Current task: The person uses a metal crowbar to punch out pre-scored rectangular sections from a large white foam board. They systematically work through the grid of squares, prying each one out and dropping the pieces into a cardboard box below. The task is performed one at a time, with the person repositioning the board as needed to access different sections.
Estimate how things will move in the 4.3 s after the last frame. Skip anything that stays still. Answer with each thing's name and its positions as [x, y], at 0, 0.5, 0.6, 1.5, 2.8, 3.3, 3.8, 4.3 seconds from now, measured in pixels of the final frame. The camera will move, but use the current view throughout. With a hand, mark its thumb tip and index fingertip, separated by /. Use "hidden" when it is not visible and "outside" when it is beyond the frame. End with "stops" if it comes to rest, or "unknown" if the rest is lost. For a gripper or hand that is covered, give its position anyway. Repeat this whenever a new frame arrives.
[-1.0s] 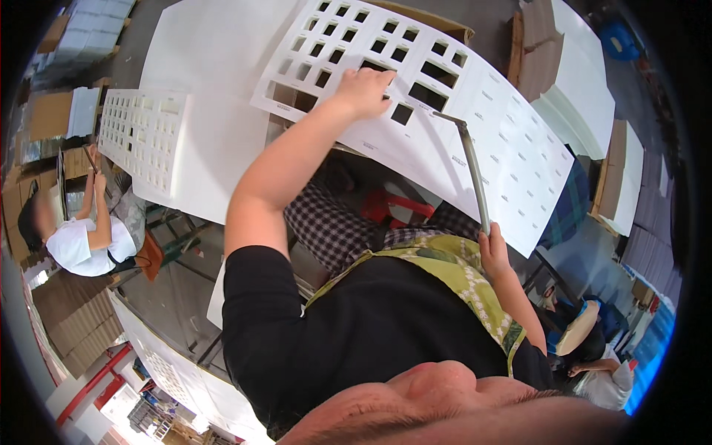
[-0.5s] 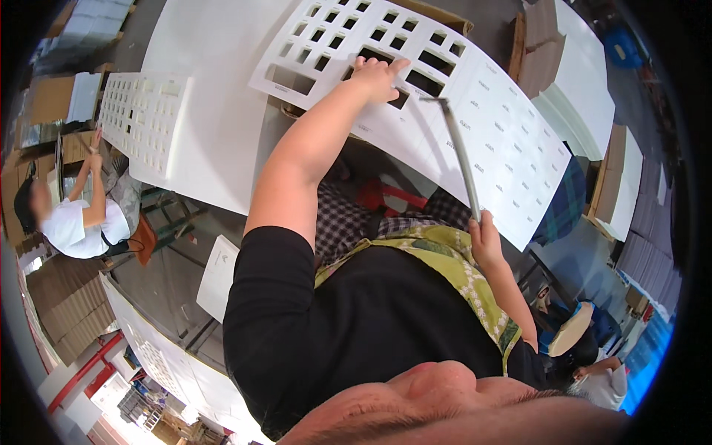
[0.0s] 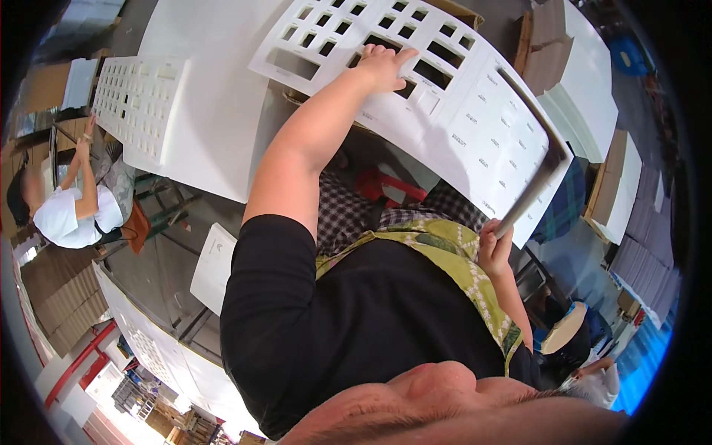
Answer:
metal crowbar tool: [550, 161] [479, 152] [459, 143] [439, 108] [398, 122] [454, 108] [447, 112] [466, 126]
large white board with rectangular cutouts: [428, 93] [432, 90] [432, 89] [417, 80] [423, 80] stops
left hand: [398, 80]/[414, 53] [399, 79]/[413, 50] [396, 70]/[408, 44] [307, 66]/[306, 56] [306, 63]/[305, 52] [332, 79]/[314, 48] [327, 83]/[312, 50] [334, 78]/[318, 44]
right hand: [481, 224]/[486, 221] [475, 224]/[479, 218] [469, 218]/[472, 211] [436, 197]/[441, 190] [429, 187]/[435, 182] [454, 194]/[454, 192] [459, 192]/[462, 189] [471, 204]/[474, 201]

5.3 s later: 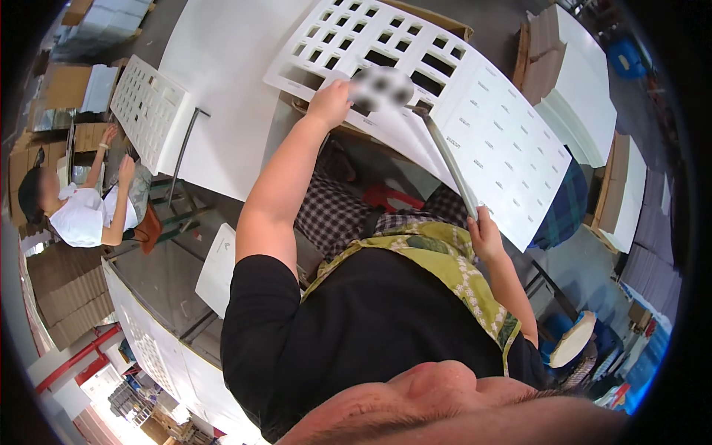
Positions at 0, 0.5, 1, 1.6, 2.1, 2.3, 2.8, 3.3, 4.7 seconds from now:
metal crowbar tool: [448, 158] [456, 153] [447, 147] [435, 148] [448, 140] [457, 148] [533, 118] [510, 50] [453, 5]
large white board with rectangular cutouts: [426, 98] [426, 98] [424, 91] [426, 89] [425, 87] [425, 89] [425, 92] [419, 92] [386, 64]
left hand: [354, 104]/[355, 87] [354, 128]/[355, 107] [350, 122]/[347, 106] [348, 115]/[346, 101] [348, 113]/[346, 99] [348, 113]/[345, 100] [346, 116]/[351, 91] [321, 103]/[320, 104] [293, 78]/[291, 82]
right hand: [469, 219]/[474, 215] [466, 219]/[469, 211] [468, 216]/[469, 209] [465, 207]/[468, 202] [460, 213]/[464, 207] [465, 218]/[468, 213] [519, 185]/[525, 189] [517, 88]/[522, 90] [464, 38]/[470, 40]

